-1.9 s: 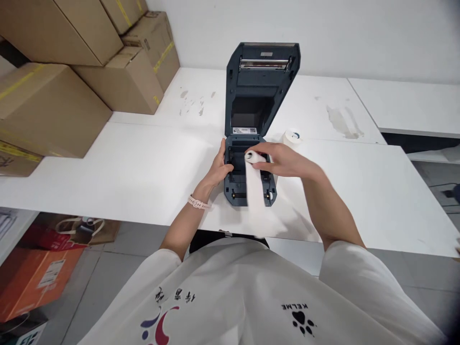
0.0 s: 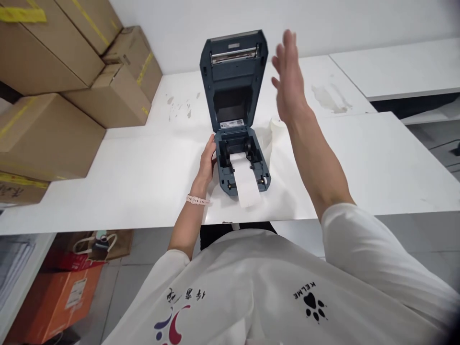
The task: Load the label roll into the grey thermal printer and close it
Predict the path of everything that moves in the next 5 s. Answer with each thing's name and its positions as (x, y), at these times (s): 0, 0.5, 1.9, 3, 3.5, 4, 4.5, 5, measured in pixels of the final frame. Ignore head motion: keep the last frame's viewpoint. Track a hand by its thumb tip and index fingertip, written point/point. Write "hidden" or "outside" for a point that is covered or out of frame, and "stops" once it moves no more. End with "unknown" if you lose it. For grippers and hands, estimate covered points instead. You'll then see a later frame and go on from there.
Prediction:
grey thermal printer with hinged lid: (236, 122) (242, 157) (242, 155) (234, 122) stops
large wide white label roll: (277, 129) (277, 129) (277, 129) (277, 129) (277, 129) (277, 129) (281, 126) (243, 141)
small narrow white label roll: (238, 158) (238, 158) (238, 158) (238, 158) (239, 159) (295, 151) (288, 153) (288, 153)
left hand: (214, 141)/(214, 132) (208, 142)/(206, 129) (250, 198)/(245, 218) (229, 159)/(208, 138) stops
right hand: (298, 35)/(286, 33) (260, 160)/(249, 148) (249, 174)/(244, 169) outside (238, 160)/(234, 163) (293, 158)/(288, 150) (274, 136)/(274, 122) (249, 155)/(239, 137)

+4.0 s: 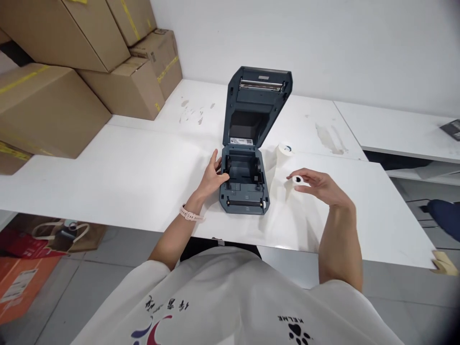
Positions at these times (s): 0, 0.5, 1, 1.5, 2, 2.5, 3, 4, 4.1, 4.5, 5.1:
grey thermal printer with hinged lid: (249, 140) (249, 140) (249, 140) (249, 140) (249, 140) (249, 140) (249, 140) (247, 175) stops
large wide white label roll: (284, 154) (286, 155) (251, 163) (240, 172) (242, 173) (241, 166) (243, 170) stops
left hand: (229, 176)/(215, 149) (229, 175)/(217, 148) (230, 176)/(218, 149) (228, 176)/(217, 150) (228, 176)/(219, 148) (228, 175)/(218, 149) (231, 175)/(222, 150) (232, 186)/(212, 171) (243, 192)/(212, 173) (242, 193)/(225, 173) (248, 227)/(236, 235)
right hand: (295, 188)/(290, 180) (278, 162)/(280, 149) (254, 177)/(248, 156) (244, 187)/(237, 171) (242, 187)/(233, 171) (235, 184)/(230, 165) (228, 222)/(228, 193) (262, 193)/(273, 169) (258, 193)/(275, 170) (257, 193)/(266, 175) (256, 188)/(270, 164)

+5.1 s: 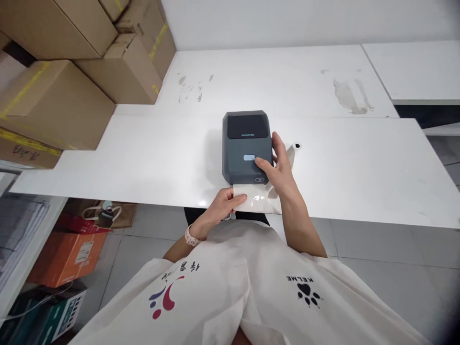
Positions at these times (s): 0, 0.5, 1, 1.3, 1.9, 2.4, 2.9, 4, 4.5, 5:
grey thermal printer with hinged lid: (247, 147) (248, 148) (251, 139) (247, 113) (248, 108) stops
large wide white label roll: (245, 142) (245, 142) (245, 142) (245, 142) (243, 142) (306, 101) (290, 122) stops
small narrow white label roll: (295, 149) (295, 149) (295, 149) (295, 149) (295, 149) (295, 149) (295, 149) (242, 148) stops
left hand: (250, 194)/(240, 203) (222, 173)/(218, 159) (218, 154)/(222, 133) (230, 148)/(222, 128) (227, 151)/(227, 140) (226, 150)/(226, 140) (227, 150)/(226, 139) (230, 149)/(225, 137) (237, 147)/(228, 129) (239, 147)/(227, 130)
right hand: (256, 157)/(272, 132) (253, 160)/(270, 133) (290, 146)/(286, 115) (282, 32)/outside (240, 153)/(233, 133) (294, 111)/(309, 65) (303, 130)/(307, 111) (241, 161)/(235, 158) (245, 187)/(240, 174) (252, 181)/(242, 178)

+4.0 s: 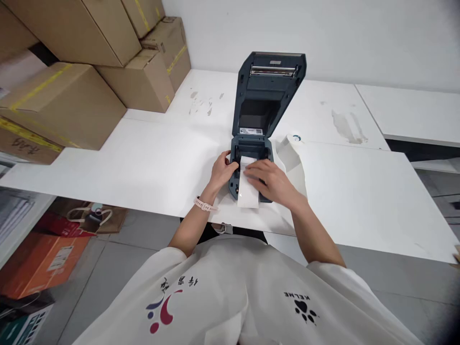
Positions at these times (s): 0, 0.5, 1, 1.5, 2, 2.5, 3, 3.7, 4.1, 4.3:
grey thermal printer with hinged lid: (257, 128) (257, 128) (257, 128) (257, 128) (257, 131) (252, 163) (252, 162) (253, 163) (257, 162) (259, 152)
left hand: (236, 163)/(232, 151) (245, 162)/(236, 144) (246, 162)/(234, 145) (248, 163)/(235, 145) (231, 179)/(221, 166) (250, 178)/(239, 160) (248, 203)/(246, 220) (251, 207)/(242, 221) (224, 181)/(225, 166) (236, 159)/(228, 143)
right hand: (249, 177)/(242, 173) (250, 203)/(247, 189) (257, 198)/(248, 194) (266, 211)/(257, 189) (349, 61)/(292, 67) (268, 180)/(280, 158) (265, 179)/(274, 157) (257, 173)/(275, 142) (298, 175)/(288, 155) (311, 143)/(302, 121)

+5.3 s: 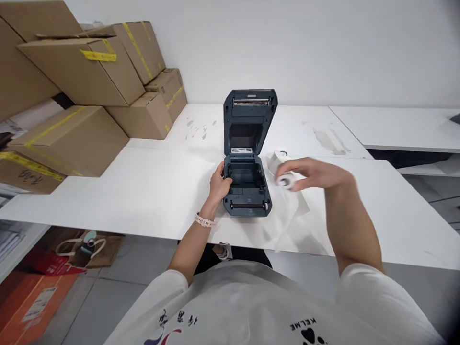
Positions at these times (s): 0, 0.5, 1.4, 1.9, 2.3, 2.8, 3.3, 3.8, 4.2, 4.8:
grey thermal printer with hinged lid: (246, 152) (246, 152) (246, 152) (246, 152) (246, 152) (246, 152) (249, 156) (247, 179) stops
large wide white label roll: (280, 160) (280, 160) (258, 168) (244, 174) stops
small narrow white label roll: (286, 181) (312, 175) (292, 174) stops
left hand: (231, 181)/(226, 159) (231, 181)/(224, 160) (230, 182)/(225, 161) (231, 181)/(226, 161) (231, 181)/(226, 161) (240, 190)/(223, 173) (229, 199)/(217, 187) (241, 193)/(225, 181) (236, 210)/(223, 200) (247, 226)/(240, 239)
right hand: (289, 190)/(277, 181) (309, 180)/(306, 172) unknown

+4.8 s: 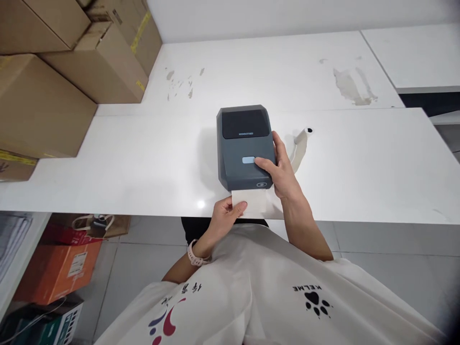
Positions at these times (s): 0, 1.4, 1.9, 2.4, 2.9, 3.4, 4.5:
grey thermal printer with hinged lid: (246, 148) (247, 137) (243, 105) stops
large wide white label roll: (241, 142) (241, 142) (241, 142) (240, 142) (289, 105) (282, 112) (282, 112)
left hand: (246, 202)/(239, 215) (217, 143)/(209, 120) (227, 153)/(225, 125) (225, 153)/(222, 125) (225, 153)/(219, 125) (226, 153)/(220, 125) (229, 150)/(218, 125)
right hand: (254, 160)/(271, 130) (314, 83)/(305, 46) (252, 28)/(248, 20) (244, 156)/(224, 121) (283, 114)/(285, 84) (308, 134)/(306, 118) (244, 184)/(234, 172)

